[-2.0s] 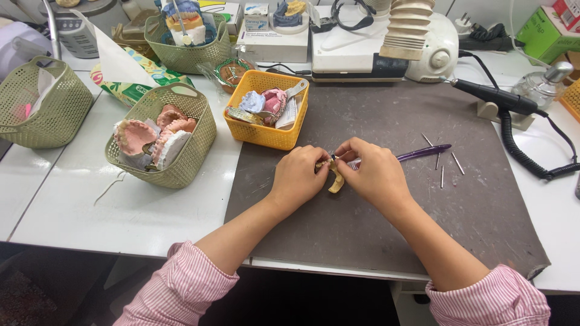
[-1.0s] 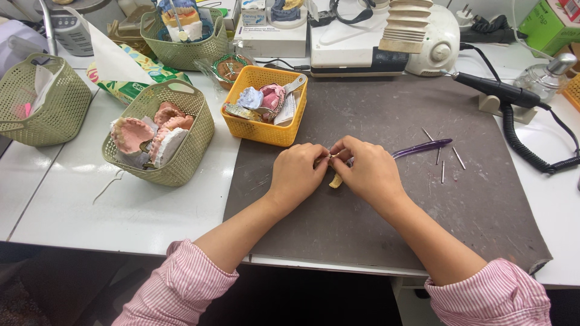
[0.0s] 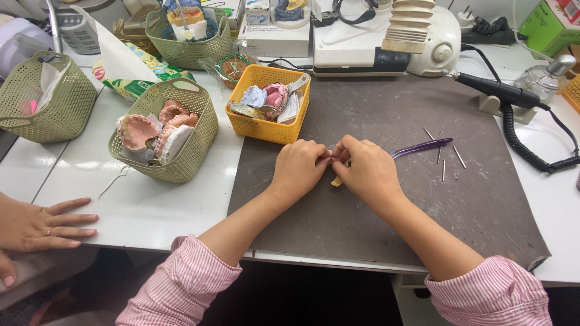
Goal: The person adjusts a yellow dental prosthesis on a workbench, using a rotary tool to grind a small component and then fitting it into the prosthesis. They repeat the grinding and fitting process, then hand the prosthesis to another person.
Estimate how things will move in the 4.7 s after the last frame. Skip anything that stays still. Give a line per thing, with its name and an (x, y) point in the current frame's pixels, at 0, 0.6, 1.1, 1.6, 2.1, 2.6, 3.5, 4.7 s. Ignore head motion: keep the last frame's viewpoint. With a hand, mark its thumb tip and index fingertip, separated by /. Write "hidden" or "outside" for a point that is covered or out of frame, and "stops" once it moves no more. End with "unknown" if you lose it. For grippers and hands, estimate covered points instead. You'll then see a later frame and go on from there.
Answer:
small dark blue paper strip: hidden (331, 153) (335, 145) (333, 152) (332, 152) (330, 153) hidden (411, 111)
left hand: (329, 159)/(325, 158) (329, 158)/(326, 150) (328, 159)/(327, 150) (329, 158)/(326, 154) (329, 158)/(327, 154) (328, 156)/(326, 153) (328, 160)/(325, 159) (318, 206)/(313, 169)
right hand: (335, 161)/(341, 156) (335, 167)/(342, 161) (339, 153)/(346, 148) (338, 157)/(342, 152) (335, 159)/(339, 154) (335, 159)/(338, 152) (335, 166)/(339, 159) (490, 203)/(497, 195)

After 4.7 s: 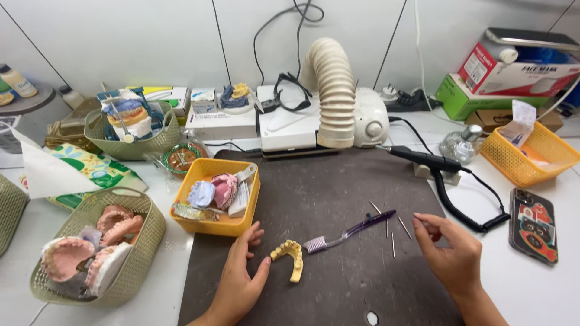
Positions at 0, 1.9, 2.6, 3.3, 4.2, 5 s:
yellow dental arch model: (295, 251) (295, 251) (277, 207) (281, 204) (282, 206) (278, 209)
purple toothbrush: (352, 232) (352, 232) (352, 232) (322, 139) (304, 182) (304, 182)
small dark blue paper strip: (369, 216) (369, 216) (369, 216) hidden (347, 159) (273, 198)
left hand: (267, 263)/(255, 225) (189, 270)/(203, 244) (265, 206)/(260, 203) (266, 200)/(265, 196) (266, 204)/(264, 195) (266, 201)/(259, 196)
right hand: (417, 226)/(420, 217) (442, 197)/(449, 180) (301, 182)/(295, 173) (319, 141)/(315, 133) (344, 162)/(353, 159) (279, 202)/(278, 196)

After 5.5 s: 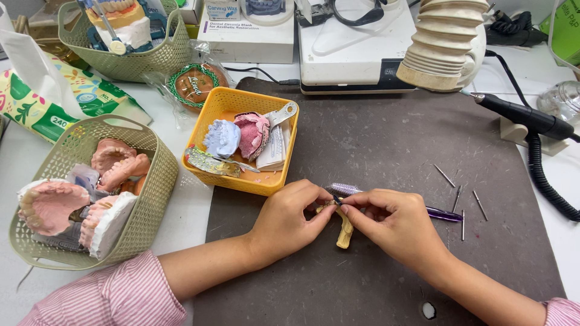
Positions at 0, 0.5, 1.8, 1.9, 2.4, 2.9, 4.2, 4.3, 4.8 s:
yellow dental arch model: (344, 221) (343, 220) (349, 216) (348, 216) (352, 212) (350, 215) (348, 229) stops
small dark blue paper strip: (337, 200) (336, 199) (376, 171) (376, 171) (380, 167) (375, 168) (335, 207) stops
left hand: (333, 209)/(327, 202) (330, 207)/(326, 199) (334, 212)/(344, 200) (333, 211)/(342, 199) (333, 214)/(330, 205) (337, 223)/(334, 212) (331, 216)/(325, 206) stops
right hand: (349, 212)/(347, 201) (345, 213)/(345, 199) (397, 171)/(392, 157) (396, 169)/(397, 160) (380, 177)/(384, 165) (384, 171)/(375, 165) (346, 216)/(346, 201) stops

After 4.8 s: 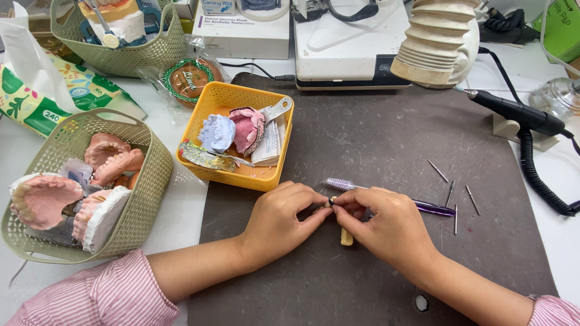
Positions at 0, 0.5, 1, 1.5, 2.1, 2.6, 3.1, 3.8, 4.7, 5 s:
small dark blue paper strip: (331, 201) (331, 203) hidden hidden (350, 196) (351, 197) (340, 202) (337, 201) (335, 206) (335, 205)
left hand: (327, 213)/(321, 203) (325, 216)/(326, 206) (326, 214)/(327, 203) (326, 214)/(317, 216) (329, 215)/(328, 201) (328, 208)/(325, 202) (328, 209)/(327, 202) (328, 209)/(324, 201) (331, 214)/(325, 209) (332, 214)/(324, 209)
right hand: (339, 213)/(340, 199) (339, 212)/(338, 199) (338, 213)/(338, 200) (337, 213)/(347, 206) (353, 209)/(359, 201) (356, 208)/(359, 199) (345, 213)/(347, 205) stops

